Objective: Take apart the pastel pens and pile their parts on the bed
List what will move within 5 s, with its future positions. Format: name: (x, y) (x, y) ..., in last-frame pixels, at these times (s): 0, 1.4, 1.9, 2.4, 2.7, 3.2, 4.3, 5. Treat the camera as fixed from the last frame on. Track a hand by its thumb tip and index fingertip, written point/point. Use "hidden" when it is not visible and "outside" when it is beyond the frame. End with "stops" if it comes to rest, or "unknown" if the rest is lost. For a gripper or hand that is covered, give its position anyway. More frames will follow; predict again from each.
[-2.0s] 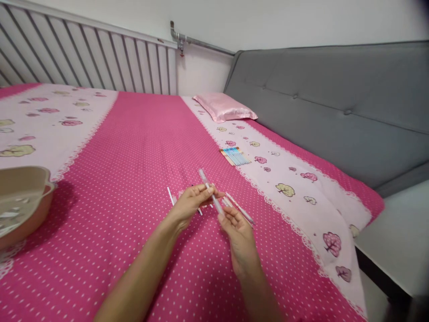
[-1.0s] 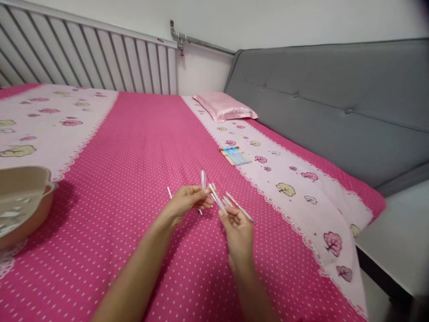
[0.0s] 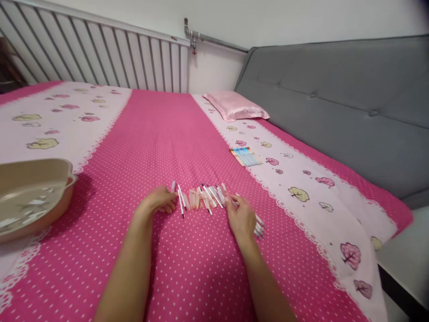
pale pink pen: hidden (234, 203) (232, 197) (229, 194) stops
left hand: (184, 199)/(176, 206) (239, 197)/(244, 199) (241, 196)/(240, 199) (235, 191)/(234, 195) (235, 190)/(232, 193) stops
right hand: (229, 199)/(230, 197) (239, 213)/(230, 212) (234, 213)/(233, 206) (237, 209)/(223, 208) (229, 215)/(228, 214) (230, 215)/(232, 211) (234, 212)/(229, 207) (234, 212)/(229, 206)

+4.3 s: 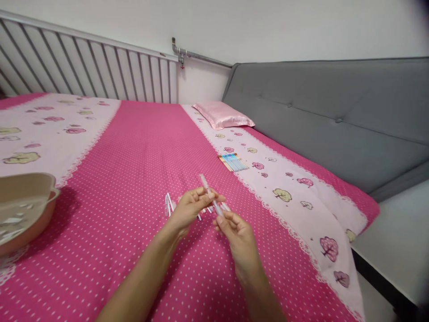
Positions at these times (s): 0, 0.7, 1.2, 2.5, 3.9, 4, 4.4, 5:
pale pink pen: (212, 197) (212, 198) (203, 190) (177, 193) hidden hidden hidden hidden
translucent pale pink pen barrel: hidden hidden (228, 217) (206, 202) hidden hidden hidden hidden
pastel pink pen: hidden hidden hidden hidden (237, 214) (241, 208) (234, 205) (225, 208)
left hand: (217, 195)/(216, 196) (217, 196)/(218, 196) (211, 190)/(206, 193) (183, 193)/(177, 203) (182, 191)/(175, 203) (187, 192)/(183, 201) (188, 205)/(193, 204) (186, 207)/(198, 201)
right hand: (218, 216)/(214, 212) (218, 216)/(215, 211) (223, 218)/(224, 211) (206, 202)/(207, 200) (248, 223)/(244, 226) (249, 220)/(246, 222) (239, 218)/(238, 219) (231, 220)/(230, 222)

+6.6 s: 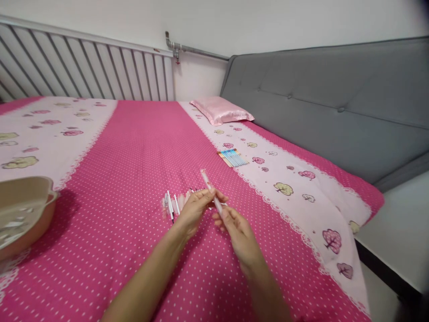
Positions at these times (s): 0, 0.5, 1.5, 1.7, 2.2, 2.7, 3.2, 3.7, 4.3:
pastel pink pen: (212, 193) (211, 190) (208, 192) (208, 190) (209, 192) (189, 178) (201, 186) (142, 185) hidden
left hand: (217, 189)/(223, 198) (216, 187)/(221, 196) (213, 186)/(218, 195) (212, 186)/(217, 194) (214, 186)/(218, 195) (197, 177)/(200, 185) (213, 192)/(211, 200) (147, 186)/(147, 197) (177, 202)/(170, 220)
right hand: (222, 209)/(216, 208) (223, 210)/(221, 207) (221, 209)/(212, 212) (215, 212)/(217, 213) (223, 207)/(211, 215) (219, 213)/(221, 212) (212, 211)/(214, 211) (218, 206)/(218, 208) (234, 213)/(238, 208)

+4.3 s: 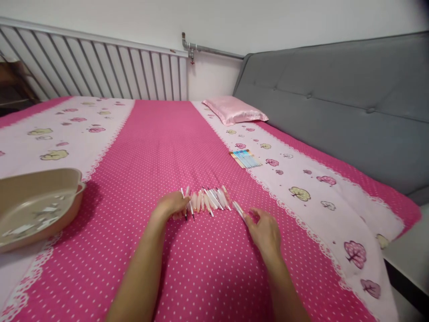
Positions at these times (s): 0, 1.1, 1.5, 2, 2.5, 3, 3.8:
pastel peach pen: (241, 212) (240, 205) (239, 200) (233, 194) (229, 190) stops
left hand: (191, 198)/(184, 216) (248, 205)/(253, 211) (249, 202)/(250, 209) (239, 194)/(243, 199) (234, 191)/(238, 195) stops
right hand: (247, 213)/(251, 209) (248, 207)/(235, 215) (243, 206)/(234, 218) (233, 212)/(234, 206) (234, 211)/(237, 208) (235, 210)/(232, 209) (233, 213)/(235, 210)

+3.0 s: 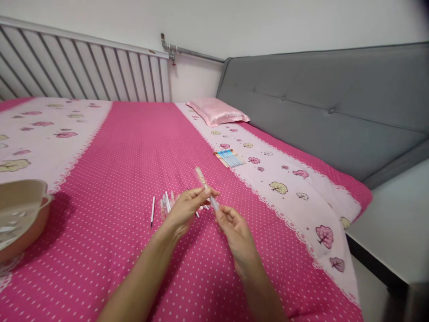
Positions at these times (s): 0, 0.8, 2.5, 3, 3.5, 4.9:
pastel peach pen: (207, 190) (209, 192) hidden (155, 181) (161, 183) (162, 199)
translucent peach pen barrel: hidden hidden (220, 207) (207, 199) (207, 198) hidden
pastel lavender pen: hidden hidden hidden (235, 230) (235, 230) (226, 214)
right hand: (216, 210)/(214, 210) (214, 213)/(217, 210) (227, 213)/(226, 209) (206, 204)/(206, 205) (207, 204)/(208, 200) (229, 218)/(228, 218)

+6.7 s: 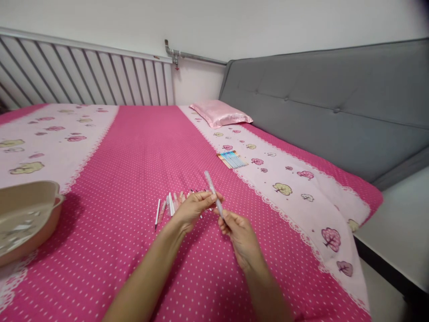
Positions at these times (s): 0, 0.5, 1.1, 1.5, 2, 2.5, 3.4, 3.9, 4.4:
pastel lavender pen: (214, 195) (215, 194) (214, 195) (212, 192) (211, 192) (211, 192) (196, 180) (161, 175) hidden
translucent lavender pen barrel: hidden hidden hidden hidden hidden hidden (218, 209) (220, 214) (221, 198)
left hand: (220, 196)/(222, 200) (220, 195)/(222, 198) (218, 194)/(222, 196) (215, 193)/(219, 195) (214, 191)/(217, 193) (215, 191)/(218, 193) (202, 183)/(205, 183) (164, 176)/(168, 173) unknown
right hand: (222, 210)/(214, 214) (219, 212)/(223, 209) (216, 213)/(223, 210) (217, 212)/(220, 210) (217, 213)/(224, 210) (216, 213)/(223, 212) (218, 216)/(222, 215) (220, 216)/(223, 217) (222, 200)/(222, 205)

